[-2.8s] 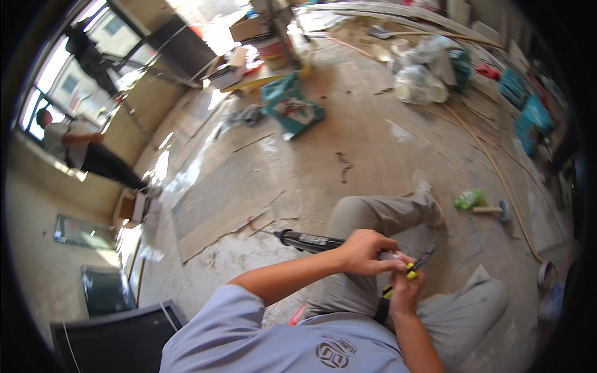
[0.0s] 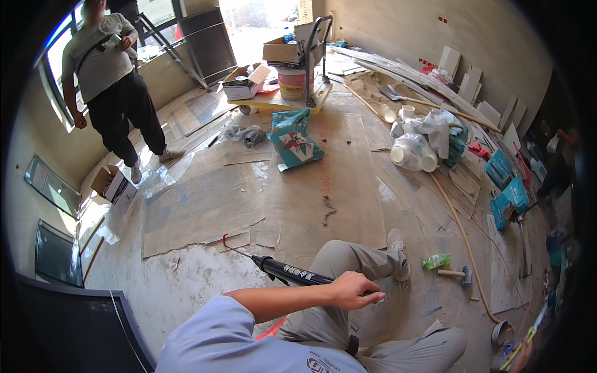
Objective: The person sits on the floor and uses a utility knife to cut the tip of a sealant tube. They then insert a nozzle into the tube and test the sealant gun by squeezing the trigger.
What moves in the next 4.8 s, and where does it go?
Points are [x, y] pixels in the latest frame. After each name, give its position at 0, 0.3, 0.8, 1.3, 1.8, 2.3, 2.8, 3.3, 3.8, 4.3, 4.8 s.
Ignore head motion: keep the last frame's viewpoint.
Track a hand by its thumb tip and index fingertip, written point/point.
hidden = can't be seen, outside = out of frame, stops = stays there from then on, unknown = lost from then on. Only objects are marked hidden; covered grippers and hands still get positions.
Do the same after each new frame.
black sealant gun with white nozzle: [308, 278] [309, 277] [355, 289] [352, 286] [355, 287] [361, 288] [359, 287] [360, 287] stops
yellow utility knife with black blade: [522, 343] [439, 324] [386, 316] [373, 311] [375, 311] [377, 310] [378, 309] [378, 308] stops
left hand: [382, 298]/[372, 299] [376, 304]/[369, 299] [368, 299]/[364, 294] [362, 296]/[364, 292] [367, 296]/[368, 292] [371, 298]/[372, 292] [373, 300]/[369, 290] [374, 299]/[369, 289] [374, 297]/[370, 288] stops
right hand: [519, 337]/[518, 330] [449, 321]/[439, 314] [382, 317]/[381, 318] [366, 314]/[378, 309] [367, 313]/[379, 308] [370, 312]/[380, 306] [371, 312]/[381, 304] [371, 311]/[382, 303] [375, 310]/[384, 303] stops

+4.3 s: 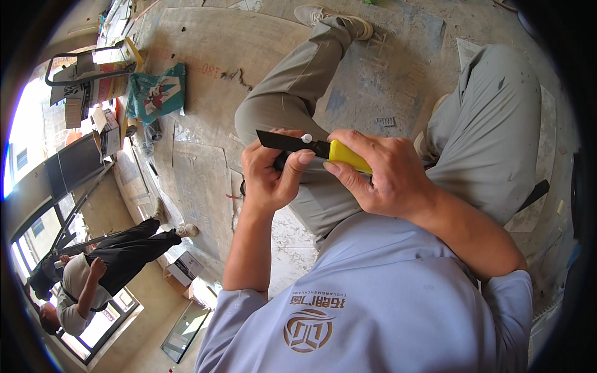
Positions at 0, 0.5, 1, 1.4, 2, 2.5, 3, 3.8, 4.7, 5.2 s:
black sealant gun with white nozzle: [281, 160] [279, 157] [283, 160] [283, 160] [282, 158] [281, 159] [277, 184] [101, 227] hidden hidden
yellow utility knife with black blade: [336, 152] [337, 149] [352, 122] [335, 119] [350, 123] [332, 132] [329, 163] [37, 212] hidden hidden
left hand: [312, 151]/[302, 140] [311, 147]/[303, 141] [331, 171]/[305, 146] [333, 171]/[296, 132] [330, 170]/[294, 126] [324, 159]/[308, 118] [317, 186]/[302, 149] [31, 266]/[45, 171] unknown
right hand: [330, 168]/[337, 142] [332, 163]/[336, 137] [334, 148]/[340, 132] [304, 139]/[316, 149] [319, 139]/[310, 137] [302, 152]/[302, 143] [298, 182]/[302, 161] [51, 235]/[51, 217] unknown

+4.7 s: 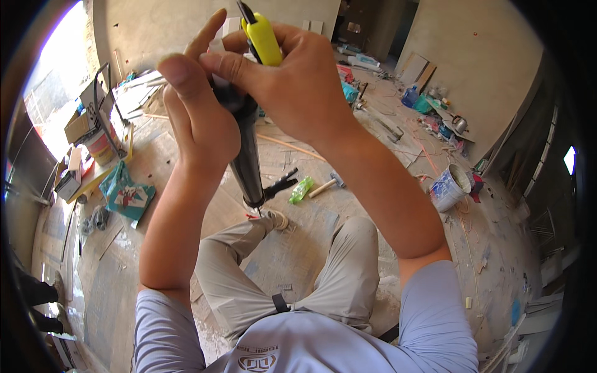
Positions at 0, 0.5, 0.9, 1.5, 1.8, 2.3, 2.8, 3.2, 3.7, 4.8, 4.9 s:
black sealant gun with white nozzle: [244, 145] [278, 152] [288, 155] [290, 183] [279, 206] [276, 204] [273, 205] [268, 212] [269, 210] [279, 170] [277, 172]
yellow utility knife with black blade: [258, 34] [333, 97] [352, 92] [332, 121] [326, 101] [322, 143] [330, 112] [333, 110] [335, 112] [337, 135] [335, 137]
left hand: [163, 68]/[221, 25] outside outside [308, 22]/[318, 52] [302, 81]/[285, 70] [299, 99]/[302, 88] [308, 124]/[302, 97] [320, 130]/[302, 100] [311, 129]/[308, 102] [322, 162]/[303, 110] [320, 165]/[302, 110]
right hand: [207, 66]/[225, 58] [260, 3]/[263, 20] outside [295, 52]/[292, 72] [290, 97]/[284, 104] [290, 102]/[282, 106] [295, 121]/[290, 114] [300, 124]/[292, 117] [305, 125]/[294, 117] [294, 155]/[290, 136] [291, 157]/[288, 138]

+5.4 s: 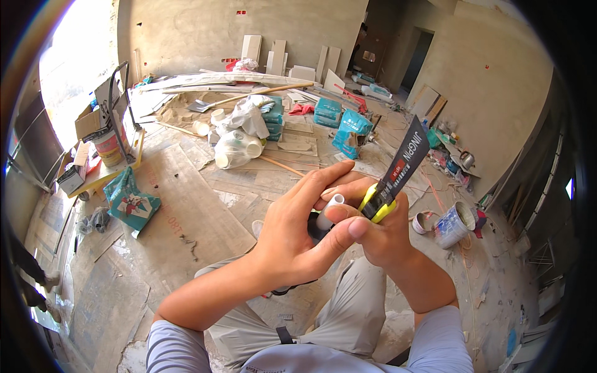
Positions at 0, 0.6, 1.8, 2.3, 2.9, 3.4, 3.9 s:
black sealant gun with white nozzle: [315, 227] [313, 232] [309, 287] [301, 278] [291, 269] [285, 259] [256, 269]
yellow utility knife with black blade: [381, 199] [386, 211] [387, 225] [382, 210] [383, 180] [366, 169] [377, 184]
left hand: [364, 229]/[344, 165] [360, 226]/[349, 174] [367, 284]/[346, 182] [359, 262]/[346, 176] [366, 211]/[351, 161] [338, 176]/[333, 170] [278, 155]/[296, 187]
right hand: [336, 218]/[332, 197] [340, 224]/[332, 210] [330, 237]/[331, 212] [331, 223]/[326, 209] [357, 180]/[348, 175] [345, 159]/[341, 163] [366, 164]/[361, 176]

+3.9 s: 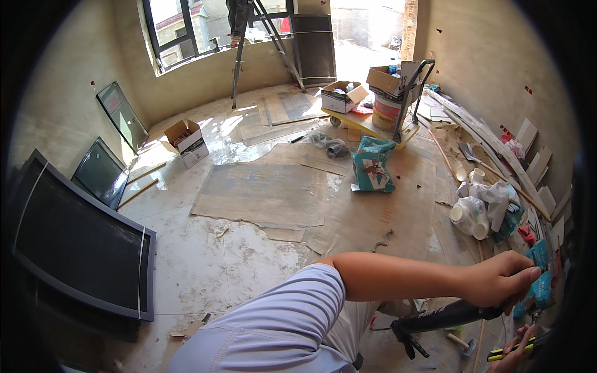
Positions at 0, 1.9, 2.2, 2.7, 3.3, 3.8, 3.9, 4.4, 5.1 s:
black sealant gun with white nozzle: [451, 315] [468, 309] [469, 310] [467, 316] [486, 307] [486, 313] [486, 314] [486, 307] [484, 315]
yellow utility knife with black blade: [518, 348] [463, 355] [460, 353] [462, 354] [472, 351] stops
left hand: [536, 269]/[517, 296] [531, 254]/[516, 278] [532, 260]/[516, 279] [531, 267]/[516, 286] [528, 264]/[528, 270] [529, 277]/[529, 280] [528, 280]/[530, 281] [528, 283]/[531, 271] [530, 288]/[531, 285]
right hand: [530, 326]/[520, 332] [456, 346]/[458, 347] [454, 346]/[459, 345] [459, 345]/[457, 348] [464, 346]/[457, 350] [465, 346]/[456, 351] [467, 347]/[457, 352] stops

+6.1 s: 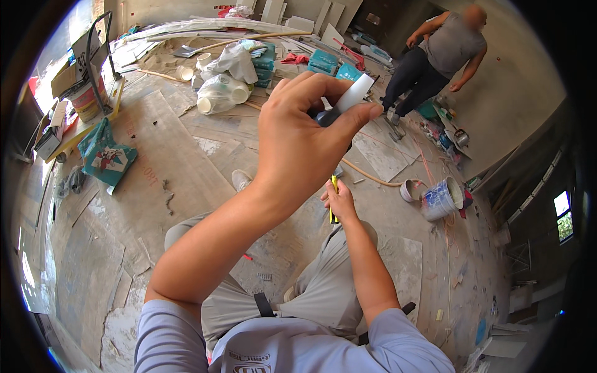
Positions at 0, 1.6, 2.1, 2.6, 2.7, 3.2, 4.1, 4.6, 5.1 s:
black sealant gun with white nozzle: [326, 119] [238, 189] [229, 184] [222, 181] [246, 187] [343, 238] [317, 295] [320, 300] [302, 336]
yellow utility knife with black blade: [334, 189] [364, 265] [341, 296] [352, 296] [352, 296] hidden hidden hidden hidden
left hand: [368, 111]/[347, 97] [171, 50]/[208, 56] unknown
right hand: [326, 179]/[326, 190] [359, 256]/[355, 261] [335, 296]/[338, 300] [355, 258]/[353, 263] [370, 230]/[364, 234] [363, 223]/[392, 204] [329, 292]/[354, 264] [324, 306]/[349, 276] [285, 361]/[331, 307]

